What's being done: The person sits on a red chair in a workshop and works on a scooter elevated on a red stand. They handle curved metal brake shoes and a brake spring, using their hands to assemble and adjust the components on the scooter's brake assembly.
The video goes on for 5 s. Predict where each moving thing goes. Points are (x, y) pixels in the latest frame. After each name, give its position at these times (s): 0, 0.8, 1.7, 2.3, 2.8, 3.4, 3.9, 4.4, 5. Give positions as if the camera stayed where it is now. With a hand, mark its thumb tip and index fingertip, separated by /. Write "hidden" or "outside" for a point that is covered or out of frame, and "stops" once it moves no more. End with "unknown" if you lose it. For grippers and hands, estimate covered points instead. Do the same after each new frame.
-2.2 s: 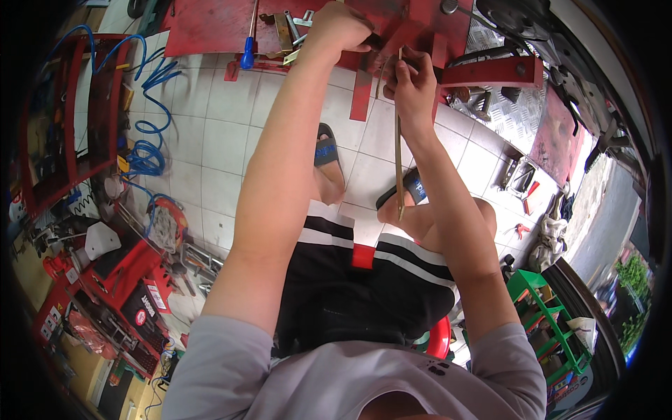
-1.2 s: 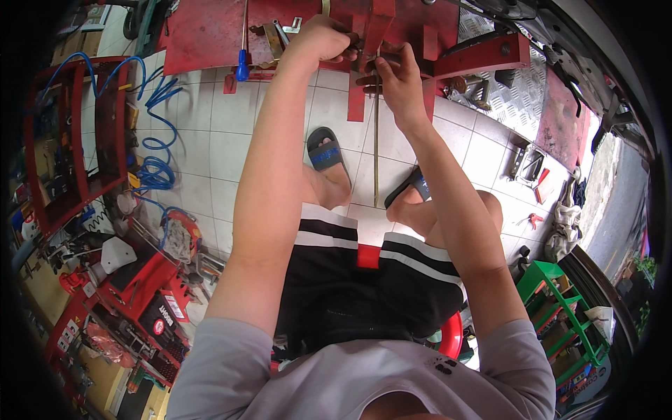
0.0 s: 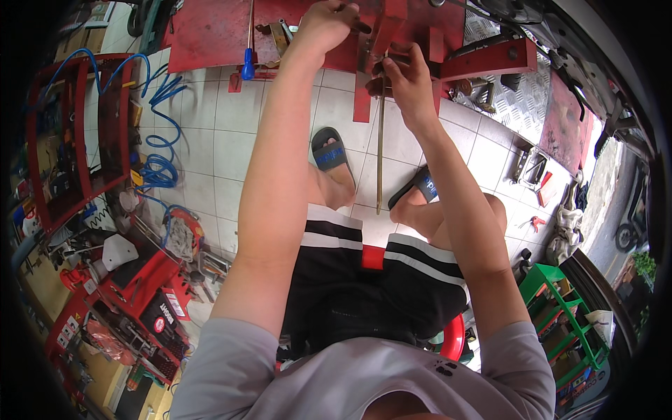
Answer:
left hand: (355, 8)/(357, 22) (345, 0)/(344, 13) (359, 40)/(362, 48) (355, 44)/(361, 42) (354, 45)/(363, 36) (356, 47)/(364, 37) (363, 48)/(369, 38) (364, 48)/(376, 37) (358, 44)/(366, 36)
right hand: (386, 59)/(390, 52) (386, 59)/(389, 52) (386, 57)/(388, 53) (383, 58)/(386, 51) (382, 62)/(388, 51) (380, 69)/(385, 52) (381, 76)/(386, 49) (380, 75)/(385, 49) (378, 80)/(388, 51)

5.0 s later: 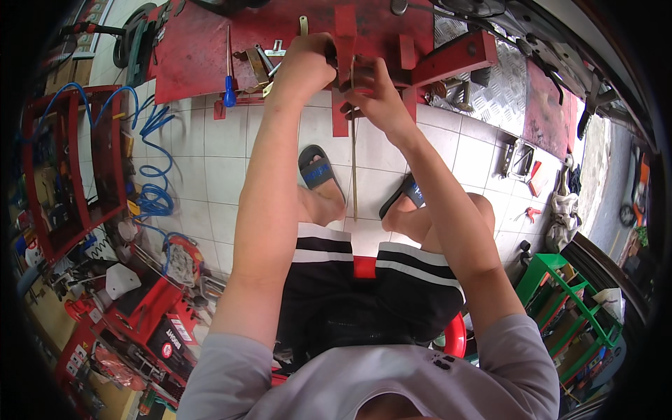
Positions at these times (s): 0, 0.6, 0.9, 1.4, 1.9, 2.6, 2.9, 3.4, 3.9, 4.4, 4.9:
long curved metal lever bar: (354, 141) (354, 139) (355, 142) (355, 140) (351, 126) (345, 115) (342, 117) (336, 136) (328, 135) (344, 143) (346, 145)
left hand: (327, 63)/(335, 54) (321, 62)/(334, 53) (320, 62)/(334, 52) (324, 64)/(336, 52) (322, 64)/(334, 53) (353, 107)/(348, 99) (351, 112)/(352, 105) (340, 123)/(348, 118) (343, 112)/(340, 118) (355, 121)/(350, 131) (354, 125)/(350, 140)
right hand: (350, 95)/(357, 66) (353, 92)/(355, 66) (354, 95)/(355, 65) (356, 90)/(356, 64) (347, 105)/(353, 72) (352, 114)/(354, 93) (385, 93)/(393, 79) (398, 90)/(389, 77) (382, 138)/(372, 136) (418, 138)/(416, 137) (416, 87)/(417, 80)

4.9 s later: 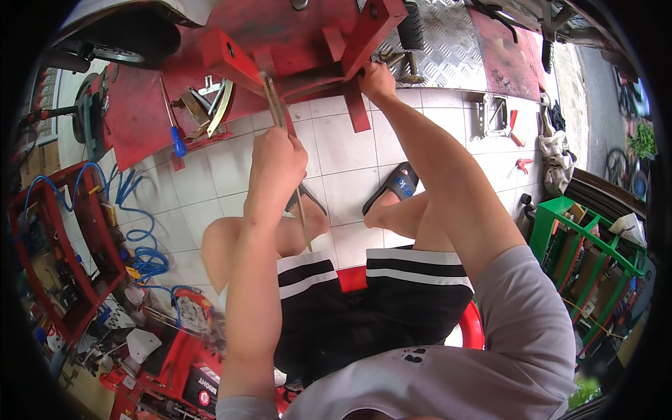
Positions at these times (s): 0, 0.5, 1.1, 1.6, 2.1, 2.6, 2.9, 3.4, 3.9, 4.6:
right hand: (360, 75)/(360, 67) (373, 67)/(368, 59) (383, 81)/(378, 74) (382, 79)/(377, 73) (392, 74)/(387, 69) (386, 74)/(385, 70) (382, 77)/(378, 71) (376, 83)/(375, 78) (378, 84)/(374, 76) (381, 76)/(382, 69)

